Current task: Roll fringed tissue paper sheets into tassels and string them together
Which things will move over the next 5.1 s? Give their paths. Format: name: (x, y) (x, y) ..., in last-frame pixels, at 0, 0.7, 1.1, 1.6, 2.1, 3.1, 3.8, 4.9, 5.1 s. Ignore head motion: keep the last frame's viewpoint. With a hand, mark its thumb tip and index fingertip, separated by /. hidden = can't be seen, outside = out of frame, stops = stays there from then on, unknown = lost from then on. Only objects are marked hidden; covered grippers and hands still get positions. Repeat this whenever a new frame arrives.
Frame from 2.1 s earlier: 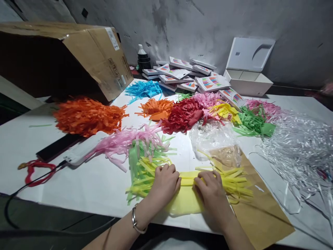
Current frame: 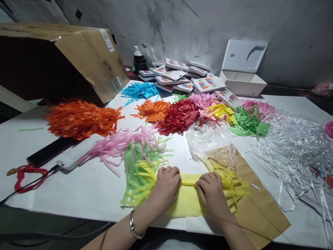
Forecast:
yellow fringed tissue sheet: (188, 183) (189, 187) (190, 186) (191, 185) (204, 171) (229, 180) (230, 183) (223, 185) (225, 185)
left hand: (178, 179)/(180, 183) (180, 183)/(180, 188) (179, 180)/(180, 184) (184, 183)/(183, 188) (189, 196)/(192, 201) (245, 183)/(231, 187) (243, 181)/(230, 186) (233, 178)/(228, 185) (224, 163)/(222, 168)
right hand: (197, 181)/(196, 188) (204, 194)/(196, 192) (203, 188)/(200, 192) (198, 190)/(193, 191) (235, 178)/(231, 175) (233, 186)/(231, 176) (238, 182)/(236, 186) (230, 184)/(219, 188) unknown

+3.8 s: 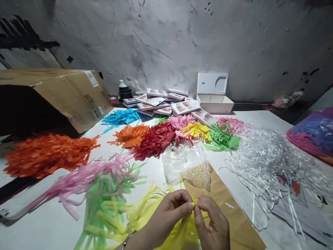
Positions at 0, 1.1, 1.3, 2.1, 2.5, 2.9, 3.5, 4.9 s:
yellow fringed tissue sheet: (193, 208) (188, 214) (190, 213) (201, 209) (184, 218) (175, 235) (171, 242) (98, 166)
yellow fringed tissue sheet: (156, 224) (156, 224) (156, 224) (156, 224) (156, 224) (156, 224) (156, 224) (149, 227)
left hand: (196, 206)/(190, 212) (191, 203)/(189, 212) (189, 186)/(188, 192) (193, 172)/(194, 174) (178, 210)/(177, 209) (166, 231)/(166, 234) (157, 236)/(158, 246) (151, 235)/(159, 233)
right hand: (198, 207)/(195, 211) (192, 210)/(185, 216) unknown

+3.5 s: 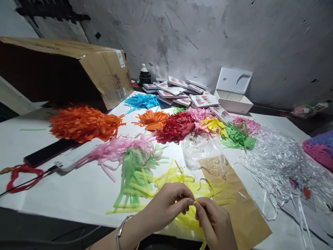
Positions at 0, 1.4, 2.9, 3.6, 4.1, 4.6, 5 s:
yellow fringed tissue sheet: (193, 210) (129, 140) stops
yellow fringed tissue sheet: (177, 215) (177, 196) (181, 195) (179, 199) (180, 196) (177, 198) (174, 197)
left hand: (192, 201)/(193, 208) (178, 202)/(185, 202) (177, 191)/(175, 189) (169, 195)/(169, 201) (171, 199)/(174, 201) (165, 196)/(168, 201) (166, 193)/(165, 198)
right hand: (198, 207)/(194, 215) (184, 213)/(178, 204) (187, 204)/(182, 207) (192, 201)/(189, 208) (189, 200)/(187, 207) (188, 198)/(187, 207) (186, 198)/(182, 198)

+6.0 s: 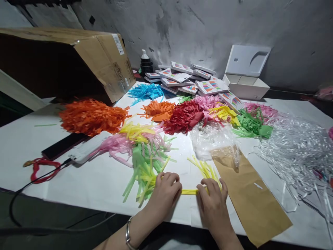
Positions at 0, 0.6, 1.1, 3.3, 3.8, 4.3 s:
yellow fringed tissue sheet: (189, 192) (186, 193) (188, 191) (220, 189) (221, 187) (222, 184)
left hand: (180, 187)/(181, 191) (182, 190)/(181, 195) (177, 185)/(179, 190) (228, 174)/(219, 177) (220, 140)/(218, 137) (229, 181)/(220, 179)
right hand: (199, 190)/(195, 193) (190, 190)/(188, 198) (199, 188)/(197, 194) unknown

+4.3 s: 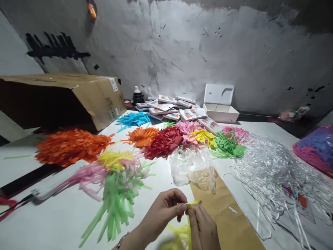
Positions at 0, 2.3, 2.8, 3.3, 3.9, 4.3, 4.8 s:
yellow fringed tissue sheet: (190, 212) (114, 156) stops
stack of red fringed tissue sheets: (164, 142) (163, 138) (148, 139) (145, 181) (151, 199) (149, 207) (151, 207)
clear plastic bag of rubber bands: (193, 169) (193, 169) (183, 168) (184, 167) (187, 166) stops
left hand: (189, 206)/(186, 205) (174, 139)/(172, 135) (144, 120)/(148, 119) (141, 162)/(146, 154) (150, 198)/(154, 178) (147, 200)/(155, 185) (145, 202)/(156, 187)

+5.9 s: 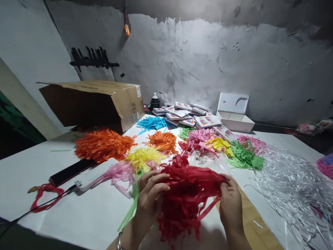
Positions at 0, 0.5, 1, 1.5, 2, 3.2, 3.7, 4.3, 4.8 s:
stack of red fringed tissue sheets: (180, 194) (170, 164) (176, 134) (182, 140) stops
single red fringed tissue sheet: (209, 182) (245, 193) (228, 194) (218, 200) (204, 228) (192, 219) stops
left hand: (162, 188)/(169, 190) (152, 148)/(153, 142) (177, 117)/(175, 116) (216, 198)/(222, 196) (211, 196)/(206, 199) (159, 201)/(166, 189) (184, 242)/(192, 231) (182, 236)/(190, 233) (181, 234)/(189, 231)
right hand: (219, 178)/(217, 175) (261, 201)/(263, 196) (235, 181)/(239, 174) (231, 208)/(221, 197) (230, 230)/(222, 213) (200, 240)/(191, 225) (216, 229)/(222, 208) (199, 237)/(195, 232) (203, 234)/(197, 231)

